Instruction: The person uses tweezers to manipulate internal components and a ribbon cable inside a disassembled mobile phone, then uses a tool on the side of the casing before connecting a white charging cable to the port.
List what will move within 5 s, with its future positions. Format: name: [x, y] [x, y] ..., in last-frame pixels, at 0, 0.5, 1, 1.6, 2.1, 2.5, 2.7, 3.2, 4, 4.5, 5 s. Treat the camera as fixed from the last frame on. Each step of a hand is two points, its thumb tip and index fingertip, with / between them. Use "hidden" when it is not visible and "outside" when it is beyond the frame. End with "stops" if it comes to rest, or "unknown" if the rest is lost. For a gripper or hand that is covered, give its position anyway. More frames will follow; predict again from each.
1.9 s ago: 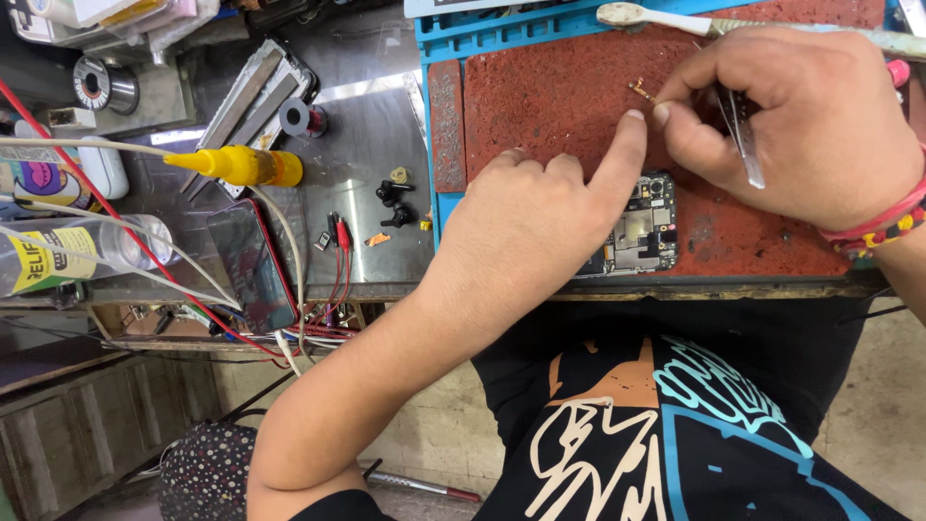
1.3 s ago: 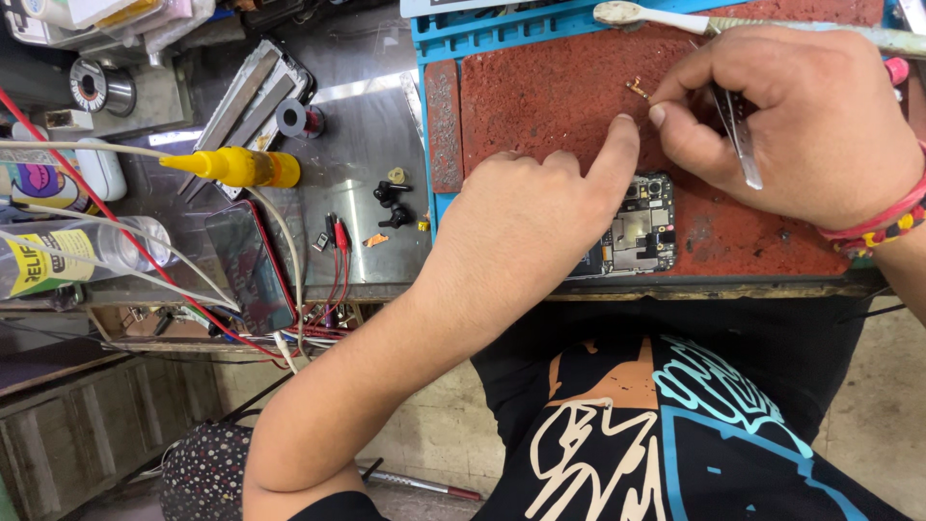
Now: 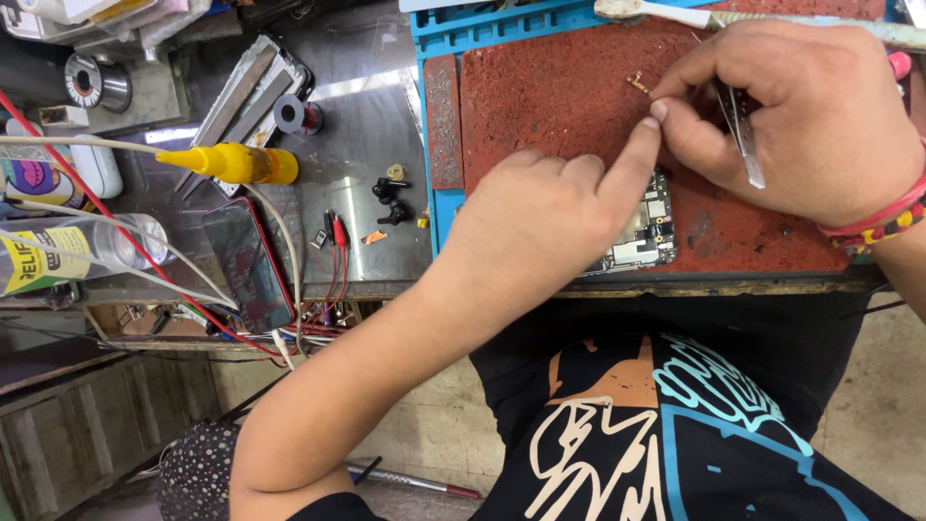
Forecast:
disassembled mobile phone: [634, 234] [562, 232] [563, 247] [561, 238] [556, 248] [594, 255] [609, 244] [547, 248] [585, 216] [596, 218] [601, 222]
metal tweezers: [739, 133] [749, 153] [720, 74] [668, 103] [793, 154] [768, 179] [751, 170] [753, 145] [668, 91] [665, 84] [682, 90]
small gold ribbon cable: [638, 84] [633, 87] [633, 87] [639, 150] [645, 208] hidden hidden hidden hidden hidden hidden
left hand: [603, 194]/[641, 122] [557, 290]/[541, 180] [558, 275]/[560, 197] [572, 253]/[558, 198] [627, 248]/[588, 180] [603, 261]/[599, 226] [593, 260]/[592, 248] [584, 244]/[581, 217] [569, 211]/[511, 95] [566, 214]/[522, 117] [568, 212]/[535, 128]
right hand: [660, 115]/[674, 88] [654, 122]/[658, 90] [674, 95]/[691, 73] [655, 113]/[680, 95] [702, 184]/[673, 170] [689, 197]/[654, 189] [670, 202]/[636, 181] [644, 207]/[630, 183] [634, 156]/[610, 122] [646, 143]/[605, 104] [651, 152]/[625, 114]

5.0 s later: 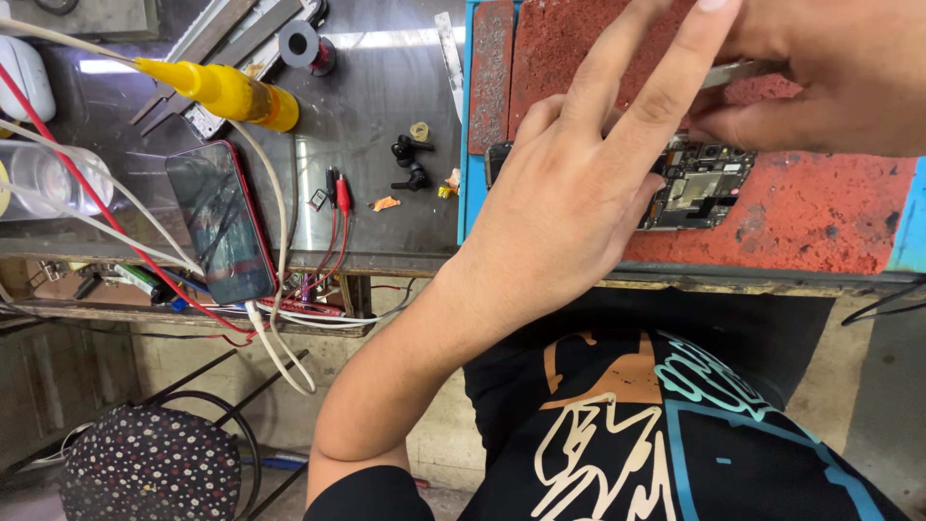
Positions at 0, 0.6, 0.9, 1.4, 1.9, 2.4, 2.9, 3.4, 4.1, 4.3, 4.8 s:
disassembled mobile phone: [680, 188] [679, 190] [687, 191] [684, 194] [688, 200] [690, 205] [697, 199] stops
metal tweezers: [738, 72] [730, 92] [734, 98] [759, 115] [777, 136] [781, 184] [843, 175] [837, 156] [826, 188] [822, 185] [809, 186]
left hand: [627, 181]/[662, 64] [645, 169]/[695, 33] [639, 182]/[688, 51] [646, 172]/[689, 52] [658, 163]/[710, 79] [671, 175]/[722, 98] [670, 174]/[728, 98] [671, 178]/[724, 101] [677, 183]/[730, 107] [669, 186]/[726, 110] [666, 185]/[728, 116]
right hand: [697, 133]/[671, 93] [710, 135]/[682, 89] [712, 144]/[682, 108] [713, 148]/[702, 132] [717, 160]/[715, 146] [722, 161]/[707, 148] [743, 187]/[735, 166] [809, 186]/[837, 166] [781, 192]/[836, 219] [784, 191]/[831, 216] [782, 198]/[824, 227]

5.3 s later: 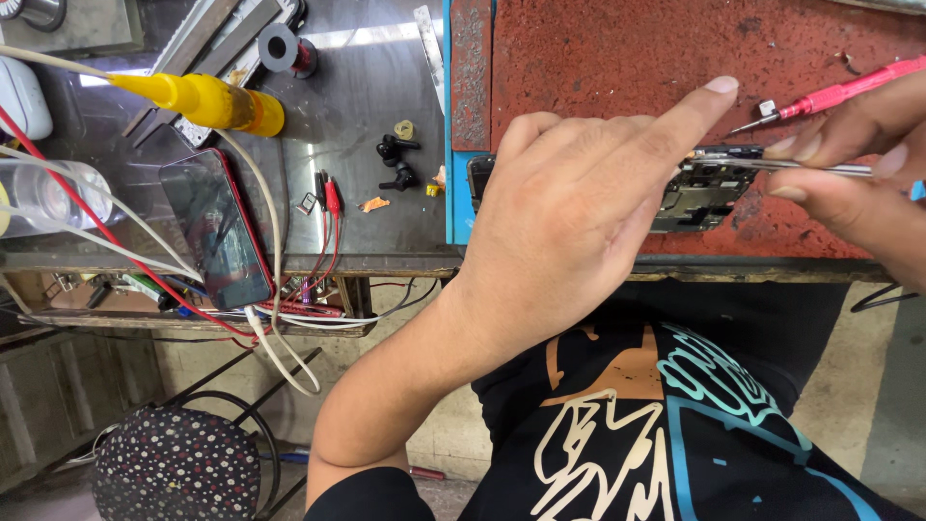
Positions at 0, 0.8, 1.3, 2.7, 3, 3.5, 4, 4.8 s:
disassembled mobile phone: [683, 195] [685, 198] [687, 200] [696, 194] [674, 196] [676, 199] [616, 203] [655, 216]
metal tweezers: [813, 166] [817, 169] [818, 168] [837, 331] [727, 278] [762, 234] [804, 145] [738, 304]
left hand: [651, 177]/[710, 99] [647, 183]/[709, 105] [649, 194]/[709, 117] [648, 198]/[721, 94] [644, 196]/[717, 89] [641, 187]/[707, 77] [611, 170]/[623, 124] [610, 274]/[645, 227]
right hand: [778, 182]/[808, 198] [775, 187]/[805, 191] [775, 182]/[798, 200] [805, 278]/[764, 229] [729, 234]/[682, 182] [726, 197]/[695, 138] [713, 173]/[706, 131] [706, 263]/[686, 216]

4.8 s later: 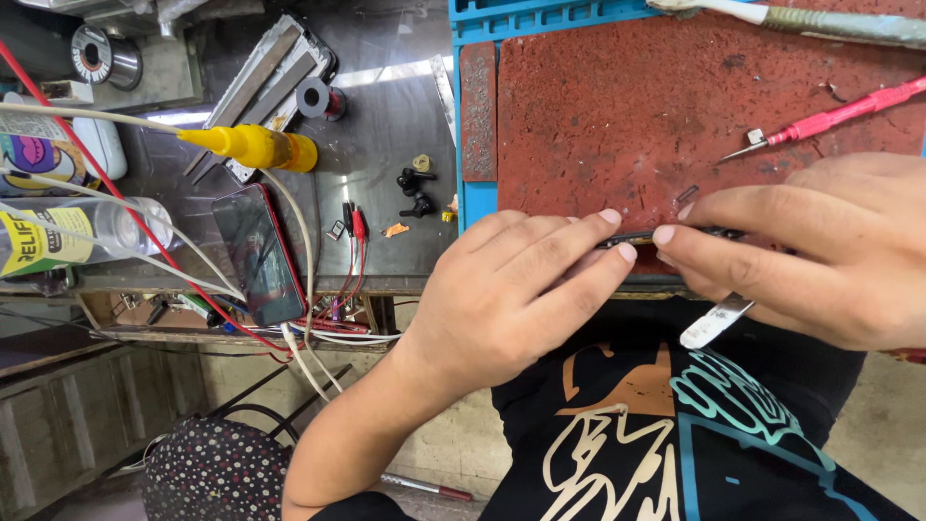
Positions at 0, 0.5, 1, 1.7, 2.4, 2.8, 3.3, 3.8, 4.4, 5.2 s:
disassembled mobile phone: [634, 237] [637, 238] [637, 242] [635, 244] [626, 244] [643, 234] [642, 232] [615, 242] [601, 252] [599, 254]
metal tweezers: [719, 320] [720, 338] [715, 347] [707, 345] [706, 349] [885, 300] [725, 270] [739, 315] [738, 344] [736, 349]
left hand: [589, 290]/[615, 248] [595, 301]/[618, 255] [597, 300]/[619, 261] [596, 315]/[621, 264] [585, 311]/[620, 266] [594, 302]/[615, 255] [591, 284]/[621, 239] [585, 310]/[614, 271] [585, 315]/[611, 288] [601, 309]/[609, 285]
right hand: [691, 281]/[667, 237] [738, 296]/[671, 257] [737, 286]/[666, 269] [738, 294]/[665, 275] [748, 306]/[665, 277] [763, 271]/[764, 217] [669, 264]/[673, 194] [674, 286]/[675, 240] [682, 305]/[671, 258] [683, 314]/[668, 262]

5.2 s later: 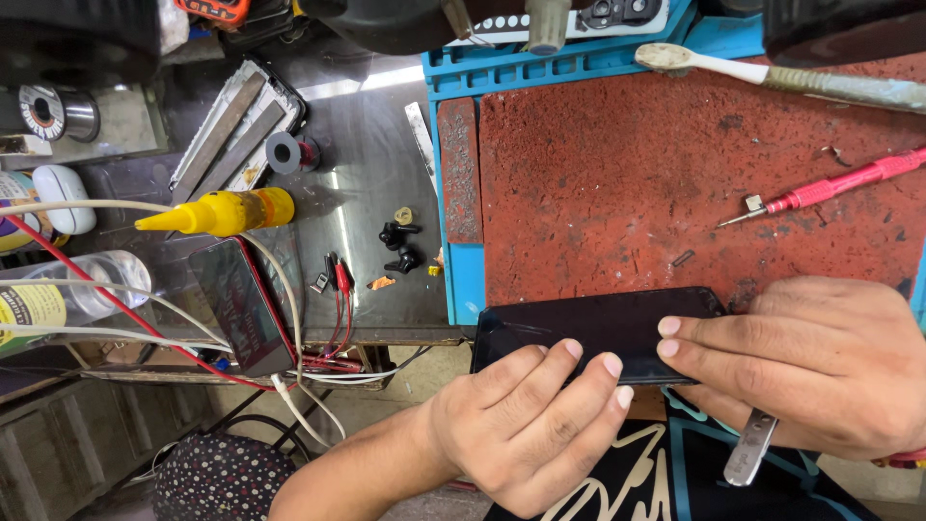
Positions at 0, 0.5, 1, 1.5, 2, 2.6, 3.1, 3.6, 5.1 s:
disassembled mobile phone: [599, 331] [600, 331] [600, 333] [600, 331] [600, 331] [599, 332] [600, 332] [600, 334] [575, 277]
metal tweezers: [752, 444] [753, 444] [751, 449] [751, 450] [751, 449] [749, 447] [752, 449] [752, 451] [669, 311]
left hand: [604, 403]/[612, 383] [602, 405]/[613, 385] [598, 401]/[613, 385] [586, 405]/[609, 387] [593, 405]/[614, 387] [587, 406]/[611, 390] [587, 405]/[610, 390] [594, 408]/[614, 391] [498, 311]/[512, 281]
right hand: [692, 390]/[675, 341] [688, 388]/[675, 339] [691, 387]/[676, 342] [692, 387]/[678, 344] [691, 385]/[677, 343] [690, 387]/[678, 342] [688, 385]/[679, 345] [691, 387]/[679, 347] [640, 331]/[649, 230]

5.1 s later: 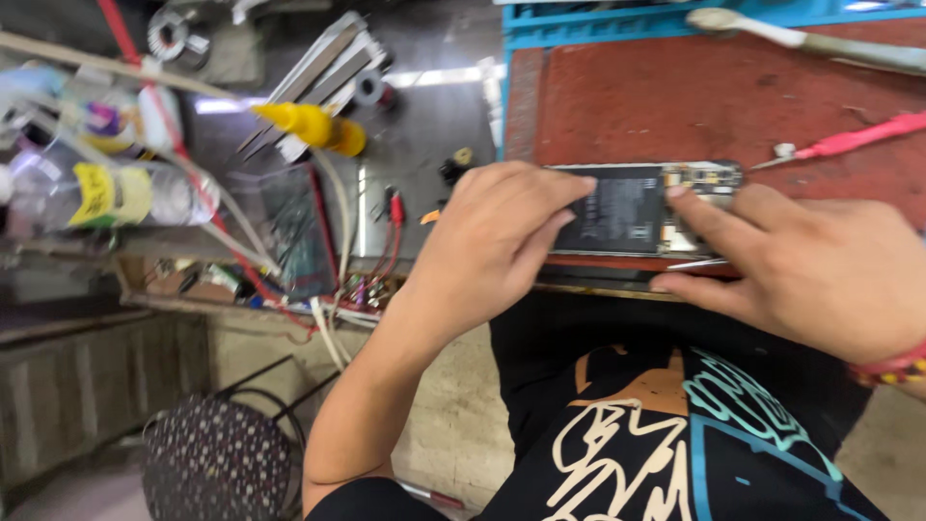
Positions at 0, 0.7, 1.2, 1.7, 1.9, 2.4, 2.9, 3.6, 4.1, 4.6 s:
disassembled mobile phone: [622, 211] [641, 196] [646, 193] [605, 203] [644, 205] [691, 230] [656, 214] stops
metal tweezers: [697, 265] [711, 243] [717, 242] [737, 238] [746, 237] [773, 233] [658, 359] [654, 316] [584, 365] [578, 359]
white charging cable: [378, 317] [378, 317] [378, 317] [411, 305] [420, 306] [434, 323] [438, 333] [415, 368] [430, 308] [424, 349]
left hand: [556, 221]/[577, 186] [305, 348]/[301, 339] [291, 368]/[289, 367] [491, 295]/[477, 277] [486, 285]/[490, 277] [463, 334]/[468, 322] [488, 354]/[487, 339] [538, 421]/[509, 406] [495, 309]/[494, 306] [470, 296]/[487, 283]
right hand: [668, 285]/[687, 191] [673, 260]/[694, 183] [675, 248]/[697, 177] [603, 260]/[586, 147] [639, 262]/[608, 141] [700, 282]/[653, 161] [606, 347]/[588, 292] [588, 354]/[579, 340] [571, 383]/[558, 356] [567, 371]/[550, 332]

